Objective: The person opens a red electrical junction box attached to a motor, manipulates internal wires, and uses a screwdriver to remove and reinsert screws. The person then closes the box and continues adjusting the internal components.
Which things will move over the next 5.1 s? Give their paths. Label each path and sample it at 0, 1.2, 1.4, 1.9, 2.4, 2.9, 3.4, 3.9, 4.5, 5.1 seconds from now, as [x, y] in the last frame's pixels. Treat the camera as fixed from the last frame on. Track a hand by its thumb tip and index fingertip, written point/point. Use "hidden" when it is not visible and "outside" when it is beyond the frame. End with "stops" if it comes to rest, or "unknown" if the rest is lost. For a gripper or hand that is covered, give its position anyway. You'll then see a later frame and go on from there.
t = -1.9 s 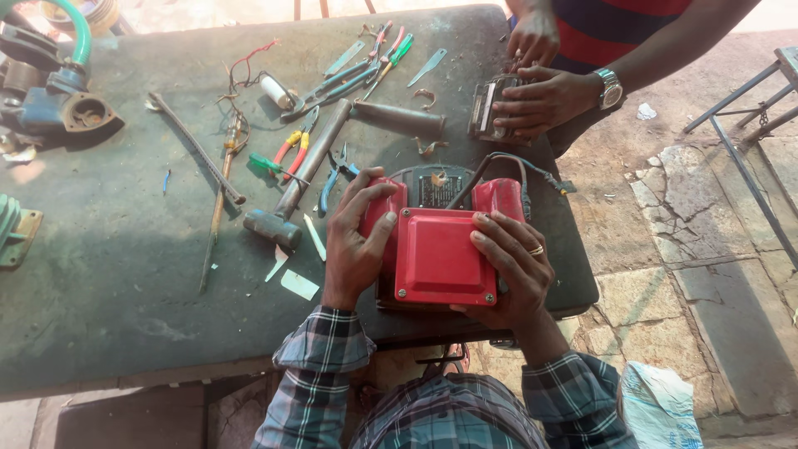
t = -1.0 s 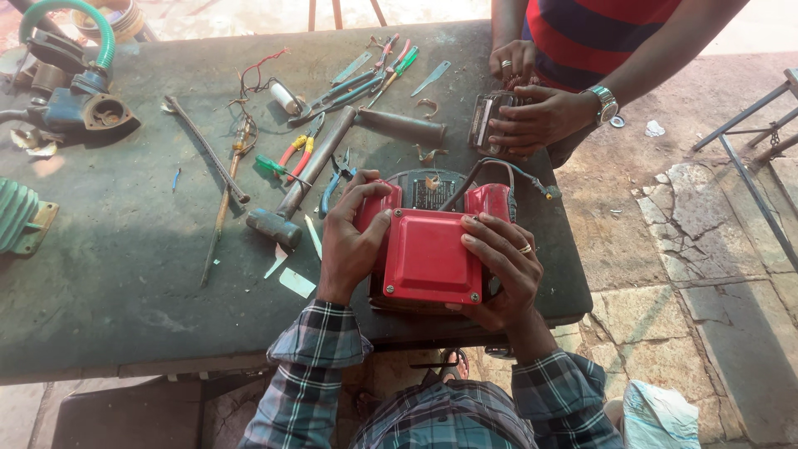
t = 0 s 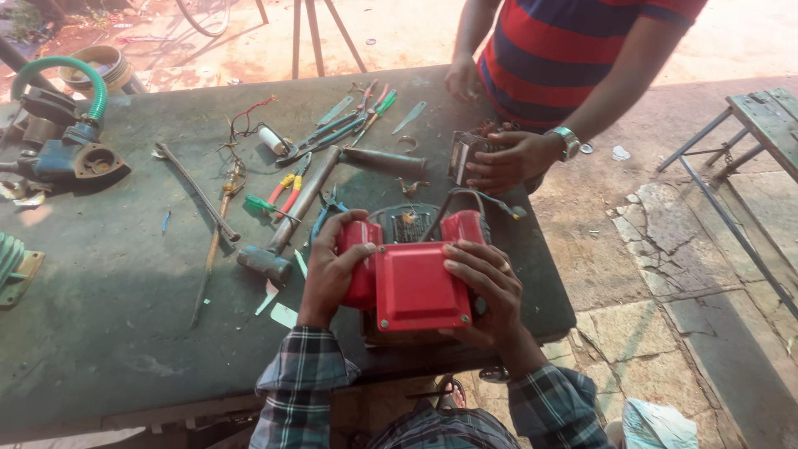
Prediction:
motor with red junction box: [416, 272] [417, 289] [419, 294] [417, 298] [415, 278] [402, 255] [410, 255] [409, 247] stops
left hand: [368, 246]/[364, 216] [380, 302]/[358, 262] [398, 319]/[375, 274] [386, 315]/[377, 277] [379, 290]/[371, 252] [348, 235]/[348, 209] [347, 229]/[354, 201] [339, 216]/[344, 189] stops
right hand: [437, 321]/[448, 260] [462, 334]/[458, 274] [462, 339]/[459, 280] [467, 340]/[467, 287] [468, 313]/[466, 258] [446, 253]/[443, 203] [499, 245]/[481, 214] [445, 291]/[461, 273] [437, 283]/[450, 276] [432, 263]/[440, 254]

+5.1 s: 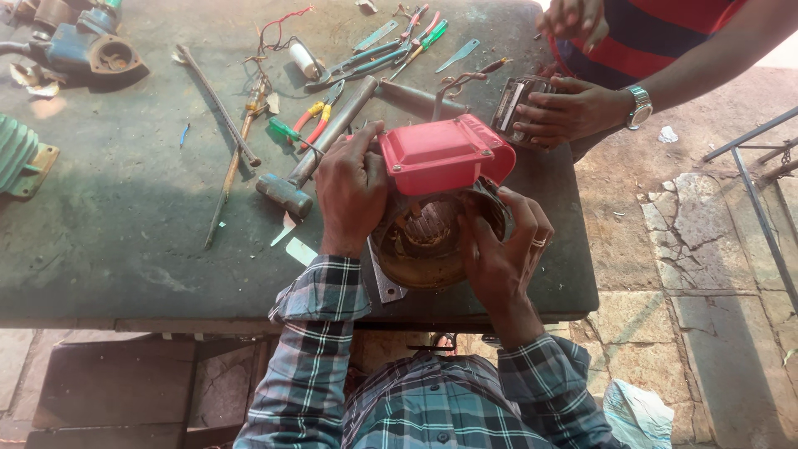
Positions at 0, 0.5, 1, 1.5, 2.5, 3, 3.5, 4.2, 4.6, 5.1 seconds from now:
left hand: [367, 152]/[377, 121] [368, 152]/[377, 122] [364, 151]/[375, 122] [364, 152]/[375, 123] [364, 153]/[376, 126] [365, 152]/[376, 125] [371, 157]/[379, 133] [371, 160]/[379, 137] [371, 156]/[378, 134] [369, 143]/[374, 121]
right hand: [461, 219]/[472, 211] [463, 226]/[477, 216] [470, 226]/[482, 222] [469, 225]/[482, 220] [415, 271]/[438, 194] [445, 268]/[437, 203] [481, 281]/[449, 220] [446, 290]/[439, 228] [496, 297]/[464, 228] [500, 274]/[506, 238]

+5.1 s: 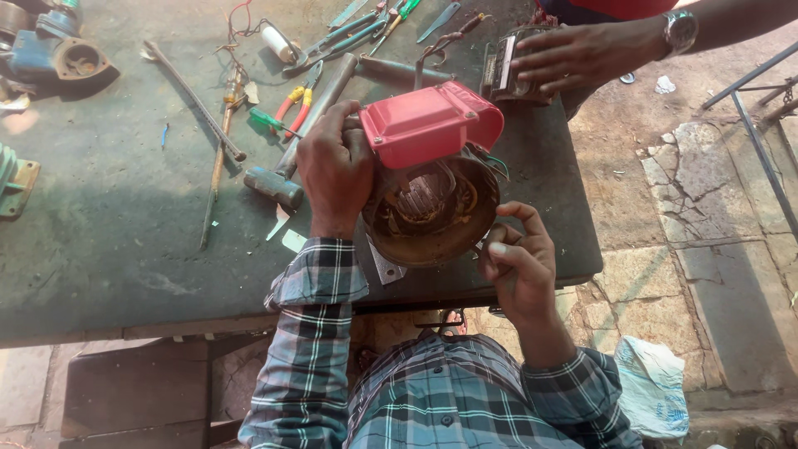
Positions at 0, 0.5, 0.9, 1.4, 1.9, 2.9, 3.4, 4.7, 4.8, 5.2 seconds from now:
left hand: [350, 125]/[354, 101] [350, 128]/[355, 104] [353, 127]/[355, 103] [355, 126]/[357, 103] [358, 132]/[359, 110] [359, 140]/[360, 116] [352, 135]/[355, 112] [337, 108]/[341, 91] [336, 113]/[342, 94] [341, 122]/[345, 99]
right hand: [498, 246]/[501, 209] [459, 247]/[465, 225] [400, 248]/[431, 165] [415, 258]/[425, 173] [428, 258]/[420, 204] [424, 269]/[425, 178] [445, 286]/[411, 186] [512, 259]/[513, 235] [507, 249]/[514, 223] [493, 231]/[496, 210]

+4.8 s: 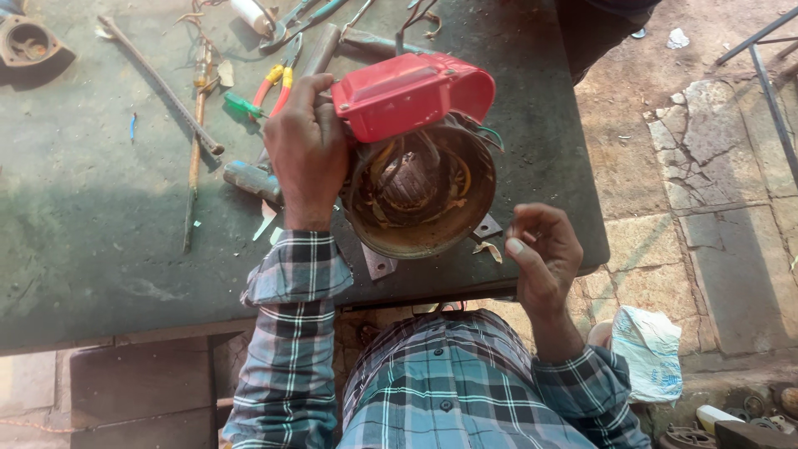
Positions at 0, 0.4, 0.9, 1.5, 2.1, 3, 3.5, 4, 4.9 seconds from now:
right hand: [514, 241]/[522, 213] [499, 222]/[503, 200] [495, 225]/[504, 211] [493, 226]/[507, 217] [506, 219]/[510, 214] stops

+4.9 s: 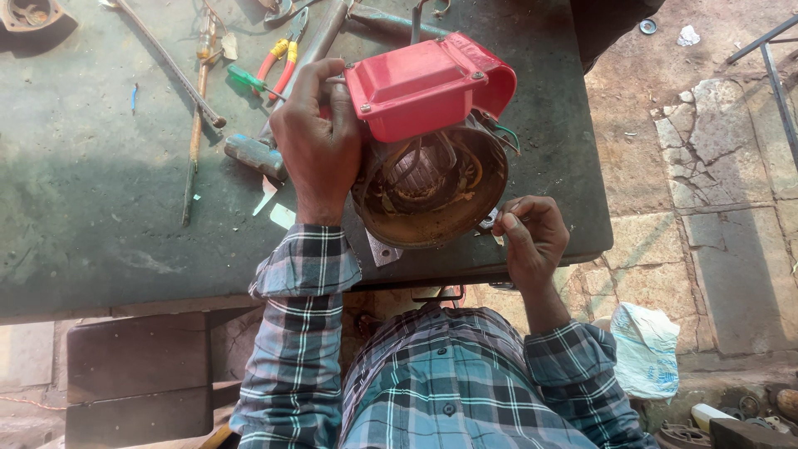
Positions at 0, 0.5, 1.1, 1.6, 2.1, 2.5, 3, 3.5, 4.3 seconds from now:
motor with red junction box: [426, 138] [429, 143] [433, 140] [427, 160] [400, 106] [348, 168] [345, 159] [329, 166] [377, 158]
left hand: [333, 83]/[340, 62] [335, 91]/[341, 68] [342, 100]/[349, 80] [374, 164]/[373, 139] [348, 129]/[346, 101] [308, 179]/[303, 150] [309, 177]/[305, 146] [295, 180]/[286, 149] [334, 177]/[329, 146]
right hand: [511, 216]/[516, 212] [503, 217]/[510, 213] [499, 218]/[507, 215] [497, 230]/[501, 217] [506, 134]/[512, 118] [449, 210]/[464, 183] [364, 194]/[385, 118] [370, 182]/[380, 133] [438, 176]/[426, 132]

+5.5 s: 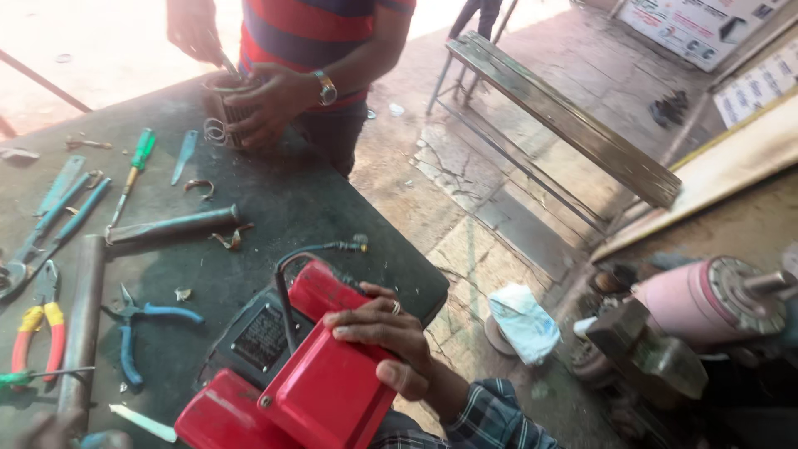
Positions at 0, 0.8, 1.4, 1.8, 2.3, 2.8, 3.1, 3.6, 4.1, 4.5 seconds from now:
motor with red junction box: [299, 368] [294, 409] [294, 416] [294, 415] [304, 415] [298, 418] [293, 412] [297, 409] [311, 389] [313, 384]
short green-handled screwdriver: [27, 375] [27, 375] [27, 375] [27, 375] [27, 375] [27, 375] [27, 375] [46, 358] [293, 312] [337, 307]
right hand: [386, 361]/[340, 333] [381, 393]/[337, 356] [381, 398]/[337, 359] [381, 397]/[337, 359] [383, 400]/[340, 363] [382, 398]/[339, 360] [378, 394]/[338, 350] [383, 384]/[340, 340] [385, 370]/[349, 339] [414, 325]/[362, 297]

